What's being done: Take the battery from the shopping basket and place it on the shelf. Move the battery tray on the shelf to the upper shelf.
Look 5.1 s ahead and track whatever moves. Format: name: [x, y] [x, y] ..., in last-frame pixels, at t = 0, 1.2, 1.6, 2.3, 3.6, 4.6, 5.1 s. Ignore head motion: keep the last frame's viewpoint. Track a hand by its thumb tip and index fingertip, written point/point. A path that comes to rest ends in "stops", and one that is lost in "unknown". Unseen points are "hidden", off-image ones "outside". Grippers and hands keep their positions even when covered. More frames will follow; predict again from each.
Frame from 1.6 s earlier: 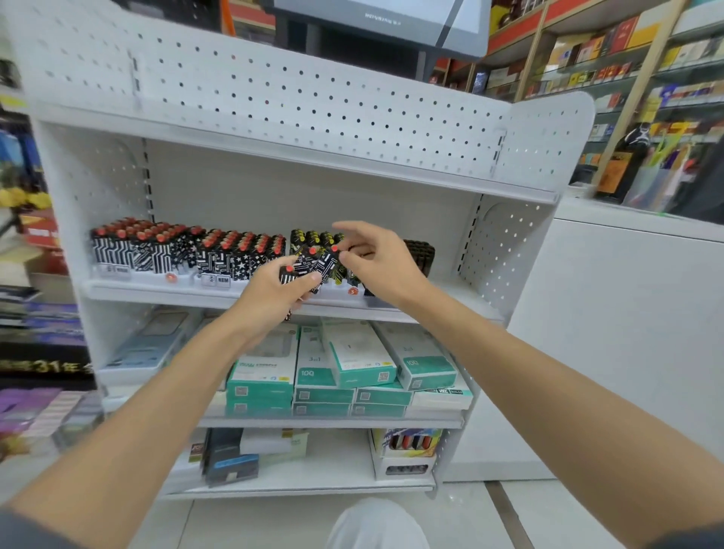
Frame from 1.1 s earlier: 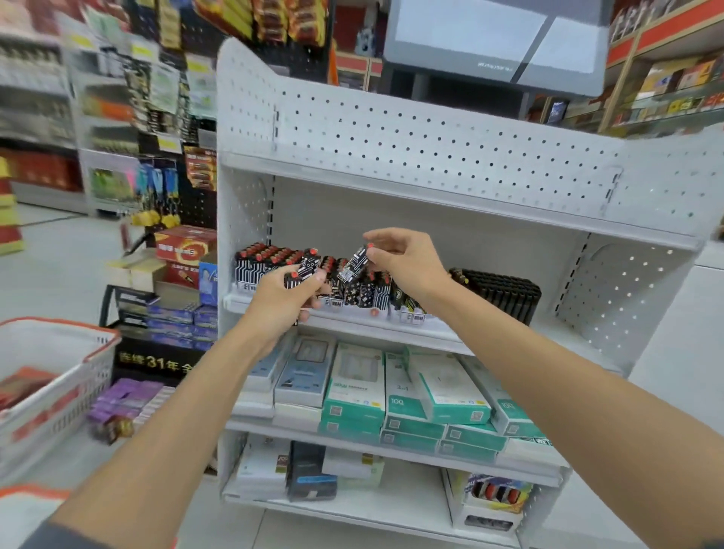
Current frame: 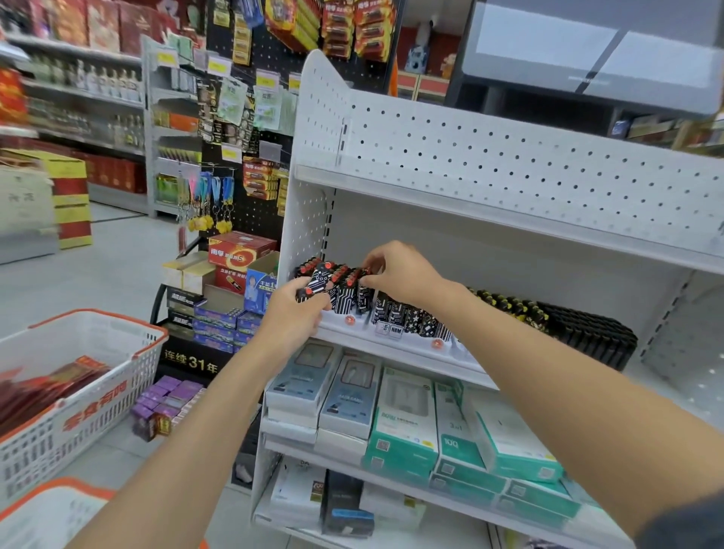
striped red-capped lighter: [319, 280] [371, 283] [362, 297] hidden hidden hidden hidden
striped red-capped lighter: [304, 294] [308, 315] [313, 298] [337, 291] hidden hidden hidden
left hand: [326, 298]/[310, 273] [314, 300]/[322, 286] [320, 289]/[335, 268] [340, 298]/[328, 283] [326, 301]/[319, 279] [396, 343]/[393, 325] [545, 369]/[540, 351]
right hand: [359, 280]/[363, 271] [381, 268]/[377, 259] [368, 283]/[361, 273] [344, 279]/[334, 262] [365, 282]/[358, 283] [503, 344]/[484, 327] [649, 381]/[635, 367]

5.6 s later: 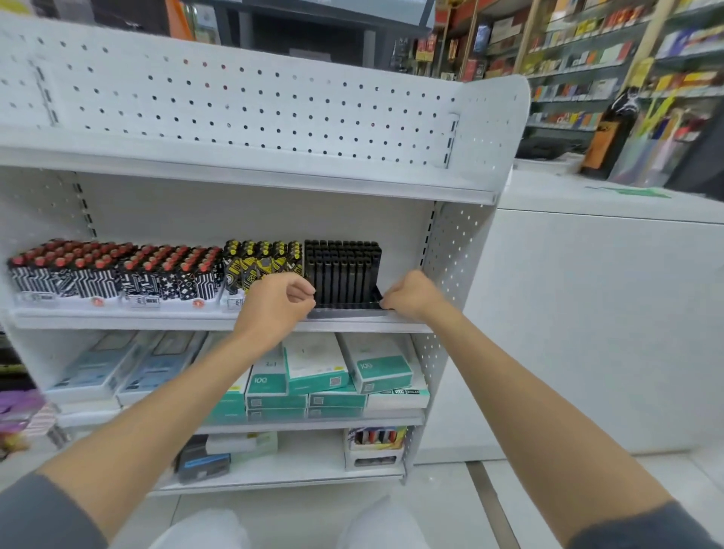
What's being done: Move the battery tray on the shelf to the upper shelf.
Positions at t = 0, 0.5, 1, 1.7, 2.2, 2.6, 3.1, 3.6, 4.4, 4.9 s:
black tray of black lighters: [343, 275] [364, 274] [370, 268] [371, 253] [365, 268] [360, 222] [355, 90] [344, 111] [342, 130] [379, 135]
left hand: [311, 303]/[314, 296] [354, 301]/[341, 284] [358, 304]/[335, 243] [356, 293]/[314, 233] [343, 329]/[330, 281] [326, 298]/[318, 230] [325, 159]/[302, 104] [319, 159]/[322, 127] [301, 169]/[292, 131] [346, 169]/[336, 112]
right hand: [386, 306]/[394, 304] [382, 306]/[409, 257] [373, 311]/[396, 252] [378, 295]/[388, 262] [370, 324]/[400, 265] [358, 300]/[379, 245] [356, 160]/[374, 131] [351, 161]/[363, 153] [367, 168]/[398, 154] [418, 174]/[433, 142]

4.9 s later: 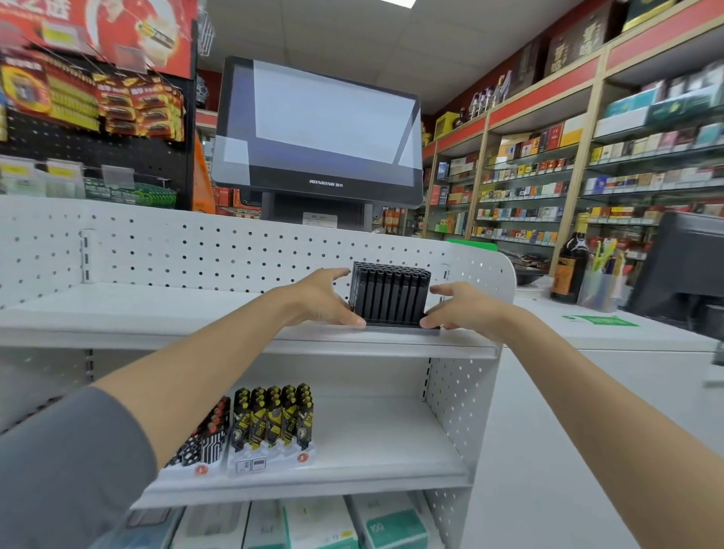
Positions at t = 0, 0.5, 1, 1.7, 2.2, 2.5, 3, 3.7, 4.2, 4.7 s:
tray of yellow-and-black lighters: [273, 424] [273, 424] [273, 423] [321, 417] [323, 426] [313, 346] [277, 277] [313, 285] [308, 297] [308, 297]
tray of patterned red-capped lighters: [206, 439] [206, 439] [206, 439] [206, 439] [206, 439] [206, 439] [206, 439] [206, 439] [206, 439] [171, 436]
left hand: [361, 327]/[348, 272] [329, 335]/[327, 328] [257, 441]/[255, 401] [315, 461]/[292, 378] [314, 480]/[289, 364] [304, 402]/[276, 278] [266, 312]/[247, 247] [304, 311]/[295, 257] [264, 301]/[265, 283] [113, 447]/[124, 416]
right hand: [423, 326]/[431, 292] [400, 347]/[396, 336] [282, 448]/[291, 379] [337, 458]/[336, 384] [348, 473]/[347, 368] [339, 394]/[343, 282] [294, 316]/[306, 248] [334, 308]/[334, 270] [318, 292]/[309, 284] [205, 446]/[219, 393]

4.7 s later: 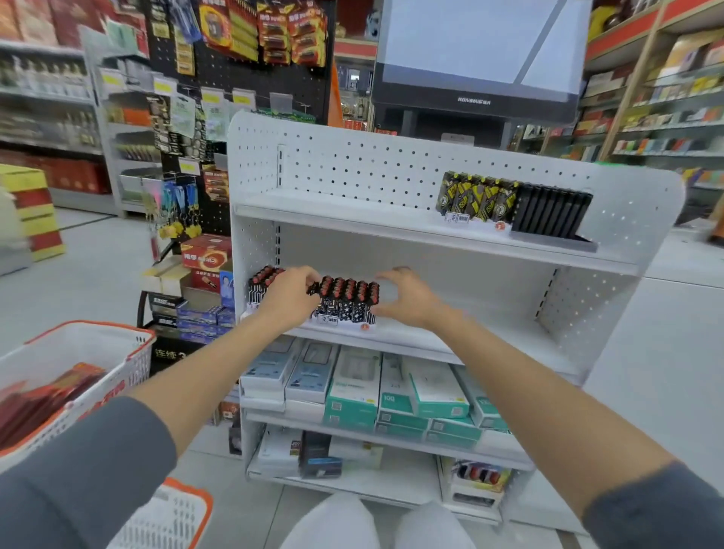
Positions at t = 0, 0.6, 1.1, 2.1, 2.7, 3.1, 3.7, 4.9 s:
tray of patterned red-capped lighters: [345, 302] [390, 304] [392, 304] [390, 301] [392, 241] [384, 177] [393, 191] [400, 191]
tray of striped red-capped lighters: [264, 286] [264, 286] [264, 286] [264, 286] [264, 286] [264, 286] [264, 286] [294, 291]
left hand: [315, 299]/[317, 282] [375, 325]/[373, 280] [371, 326]/[372, 280] [383, 325]/[372, 280] [376, 268]/[362, 203] [371, 200]/[361, 145] [377, 208]/[377, 176] [301, 292]/[283, 259]
right hand: [372, 310]/[377, 278] [404, 326]/[404, 286] [419, 319]/[403, 292] [412, 324]/[401, 292] [417, 276]/[408, 210] [407, 206]/[399, 151] [407, 210]/[409, 185] [339, 304]/[334, 282]

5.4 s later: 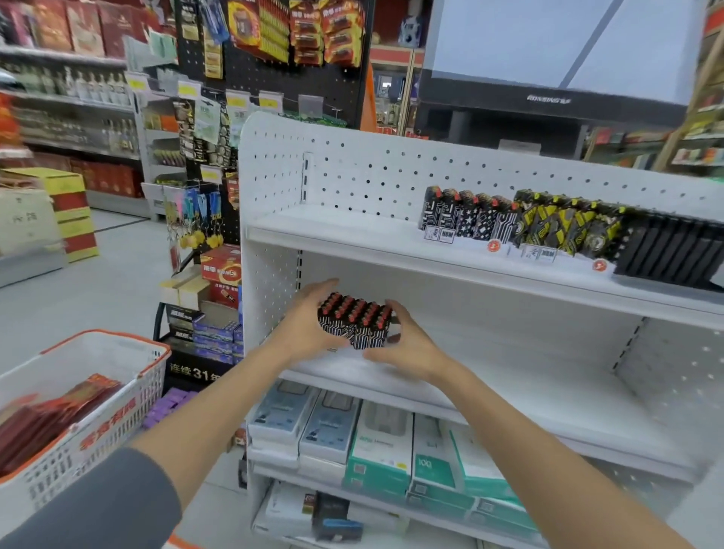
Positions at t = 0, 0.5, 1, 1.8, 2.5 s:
tray of striped red-capped lighters: [355, 323] [363, 325] [365, 323] [359, 169] [373, 205]
left hand: [353, 347]/[340, 290] [356, 355]/[345, 294] [357, 360]/[337, 273] [358, 201]/[334, 134] [361, 220]/[352, 176]
right hand: [362, 356]/[384, 301] [379, 362]/[383, 305] [383, 374]/[391, 290] [380, 205]/[388, 140] [426, 233]/[432, 172]

